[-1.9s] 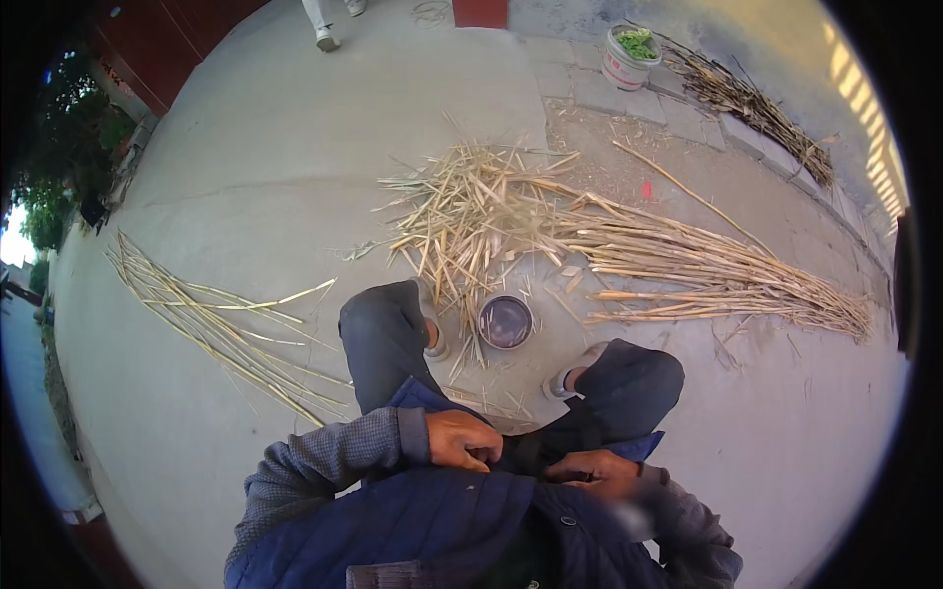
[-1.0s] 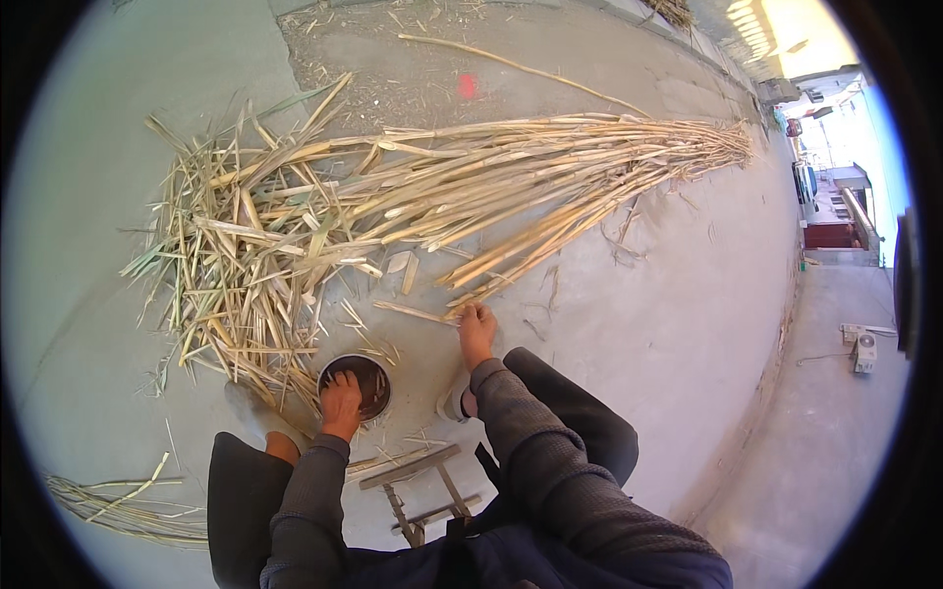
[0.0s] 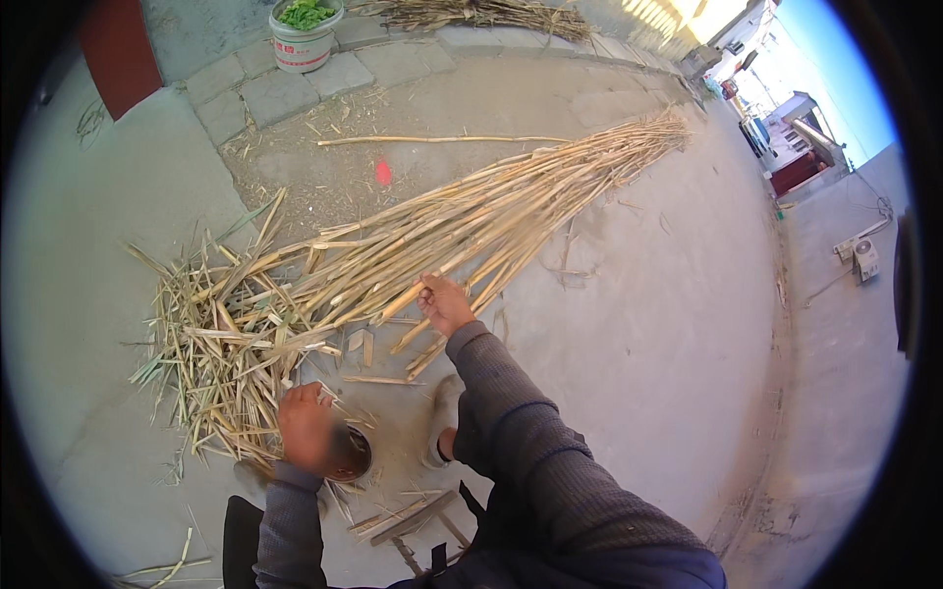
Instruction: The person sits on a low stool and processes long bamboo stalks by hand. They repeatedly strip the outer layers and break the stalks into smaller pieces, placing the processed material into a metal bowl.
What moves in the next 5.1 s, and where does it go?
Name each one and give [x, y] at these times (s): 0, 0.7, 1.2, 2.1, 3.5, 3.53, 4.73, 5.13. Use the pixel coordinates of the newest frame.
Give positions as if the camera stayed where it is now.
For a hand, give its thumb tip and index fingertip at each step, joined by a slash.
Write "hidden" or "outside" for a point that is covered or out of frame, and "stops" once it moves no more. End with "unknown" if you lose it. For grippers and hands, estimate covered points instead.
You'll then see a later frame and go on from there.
long bamboo stalk: [519, 224] [466, 295] [384, 299] [352, 299] [332, 322] [331, 322] [391, 281] [423, 247]
left hand: [330, 402]/[319, 388] [218, 471]/[201, 474] [235, 420]/[219, 399] [254, 394]/[237, 387] [266, 390]/[251, 379] [267, 388]/[252, 378] [127, 452]/[116, 450] [143, 454]/[140, 456]
right hand: [427, 272]/[421, 279] [426, 276]/[413, 285] [362, 282]/[363, 303] [318, 302]/[324, 316] [343, 287]/[348, 305] [340, 290]/[345, 309] [292, 320]/[284, 320] [276, 324]/[267, 321]

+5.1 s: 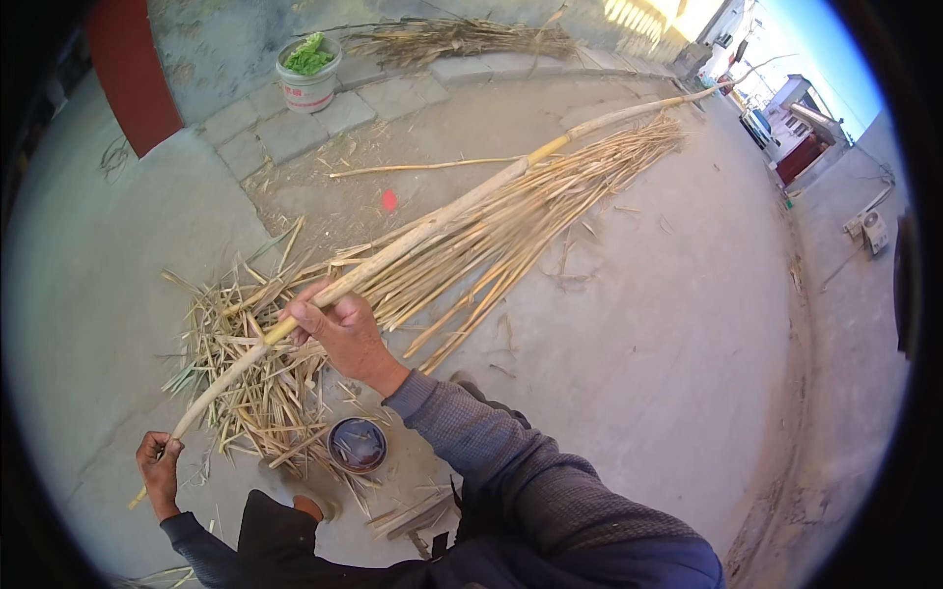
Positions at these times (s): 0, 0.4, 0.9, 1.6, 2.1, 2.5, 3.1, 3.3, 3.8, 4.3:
long bamboo stalk: [405, 243] [335, 303] [333, 328] [320, 328] [323, 327] [300, 327] [307, 337] [296, 347] [296, 344] [305, 345]
left hand: [175, 439]/[171, 441] [274, 368]/[257, 367] [297, 365]/[279, 358] [279, 364]/[258, 378] [267, 371]/[247, 379] [236, 376]/[218, 376] [204, 359]/[197, 367] [243, 351]/[231, 352] [283, 358]/[272, 352] [287, 354]/[277, 352]
right hand: [300, 305]/[293, 306] [300, 343]/[294, 355] [324, 343]/[324, 351] [312, 345]/[306, 348] [329, 328]/[324, 329] [371, 284]/[361, 284] [362, 293]/[357, 299] [341, 305]/[339, 317] [331, 304]/[328, 321] [318, 321]/[321, 338]

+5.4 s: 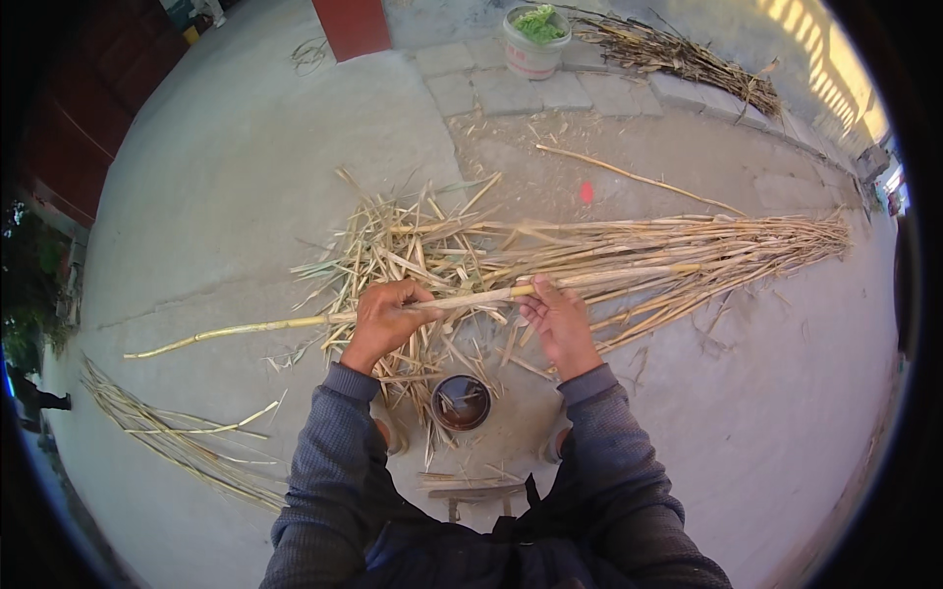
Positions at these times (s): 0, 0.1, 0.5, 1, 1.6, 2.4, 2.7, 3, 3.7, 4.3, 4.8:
long bamboo stalk: [483, 297] [486, 295] [506, 296] [512, 289] [499, 288] [504, 281] [502, 282] [500, 284] [495, 268] [470, 284] [463, 290]
left hand: [437, 316]/[427, 306] [440, 314]/[429, 304] [466, 301]/[455, 289] [401, 308]/[391, 323] [467, 309]/[446, 300] [454, 301]/[439, 302] [438, 297]/[425, 315] [423, 300]/[408, 329] [423, 299]/[407, 307] [415, 317]/[400, 296] [324, 242]/[325, 246]
right hand: [539, 277]/[530, 278] [541, 276]/[532, 276] [526, 285]/[518, 283] [595, 241]/[589, 247] [490, 293]/[479, 307] [516, 287]/[513, 292] [516, 284]/[507, 281] [525, 274]/[518, 273] [516, 297]/[525, 292] [585, 246]/[584, 254] [559, 255]/[558, 270]

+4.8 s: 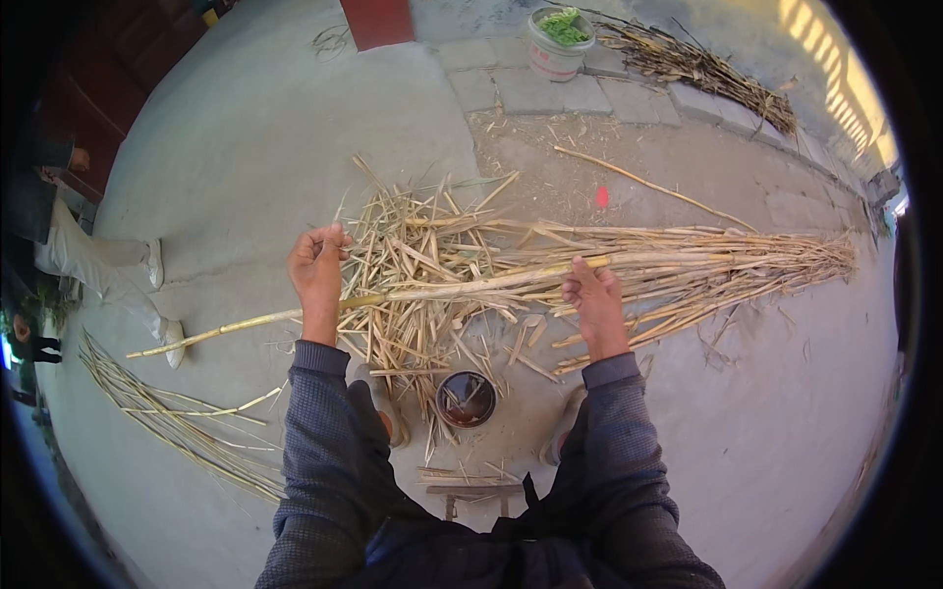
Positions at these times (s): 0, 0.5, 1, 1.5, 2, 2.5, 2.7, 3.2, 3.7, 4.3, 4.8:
long bamboo stalk: [479, 286] [485, 276] [472, 268] [461, 269] [470, 275] [493, 276] [496, 280] [494, 289] [513, 278] [522, 270] [518, 281]
left hand: [341, 229]/[342, 232] [459, 295]/[456, 269] [331, 227]/[320, 226] [440, 279]/[429, 262] [330, 285]/[324, 279] [447, 286]/[436, 275] [425, 260]/[424, 266] [467, 269]/[465, 271] [451, 300]/[441, 291] [451, 288]/[442, 273] [433, 259]/[428, 262]
right hand: [578, 257]/[575, 272] [583, 254]/[575, 273] [593, 254]/[590, 272] [598, 255]/[595, 276] [633, 251]/[628, 271] [597, 249]/[595, 270] [580, 250]/[577, 269] [550, 259]/[547, 273] [585, 254]/[579, 270] [604, 256]/[594, 255] [615, 253]/[604, 267]

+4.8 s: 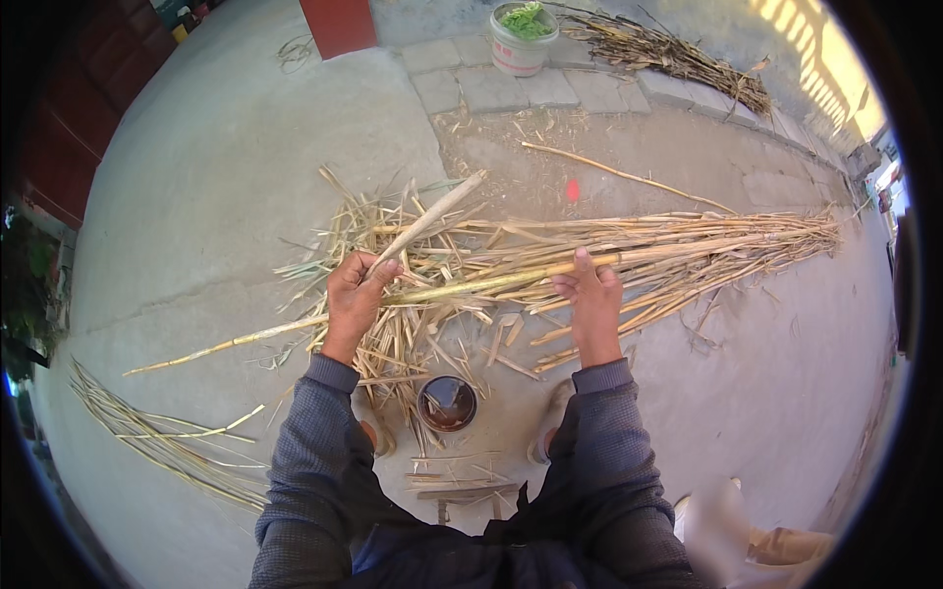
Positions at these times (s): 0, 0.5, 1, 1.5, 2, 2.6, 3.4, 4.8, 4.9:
long bamboo stalk: [483, 284] [462, 282] [478, 287] [479, 289] [472, 293] [454, 289] [477, 291] [465, 287] [466, 288]
left hand: [396, 268]/[392, 271] [424, 302]/[413, 287] [441, 309]/[434, 295] [433, 310]/[426, 298] [416, 306]/[407, 295] [365, 277]/[349, 271] [436, 311]/[425, 296] [422, 311]/[412, 297] [421, 310]/[411, 297]
right hand: [582, 249]/[573, 264] [548, 256]/[542, 266] [528, 266]/[522, 272] [547, 262]/[541, 263] [548, 262]/[542, 264] [549, 257]/[545, 268] [530, 268]/[524, 271] [554, 250]/[552, 268] [555, 250]/[552, 268]

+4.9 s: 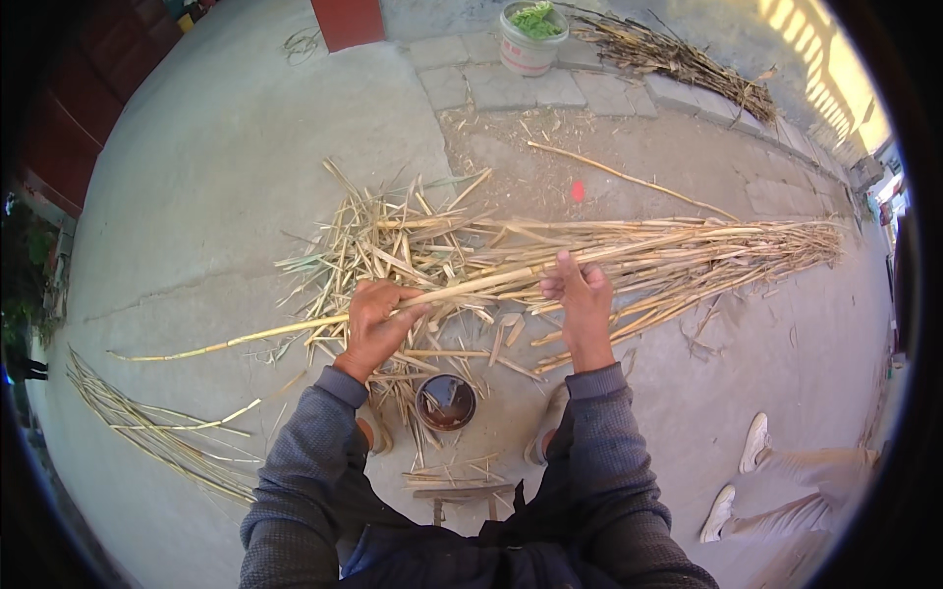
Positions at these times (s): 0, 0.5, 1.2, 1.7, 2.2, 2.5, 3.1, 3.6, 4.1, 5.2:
long bamboo stalk: [471, 287] [451, 290] [455, 297] [458, 299] [428, 302] [433, 297] [437, 298] [453, 298] [446, 305] [439, 299]
left hand: [425, 308]/[416, 295] [396, 279]/[385, 269] [421, 316]/[412, 307] [390, 283]/[383, 287] [383, 311]/[374, 297] [401, 314]/[395, 298] [396, 304]/[392, 300] [438, 311]/[427, 296] [421, 327]/[409, 321] [416, 312]/[403, 307]
right hand: [563, 252]/[559, 270] [532, 266]/[526, 272] [536, 267]/[532, 279] [543, 268]/[538, 278] [545, 266]/[543, 277] [549, 259]/[546, 274] [550, 254]/[548, 278] [494, 273]/[487, 291] [539, 264]/[537, 276] [502, 276]/[498, 282]

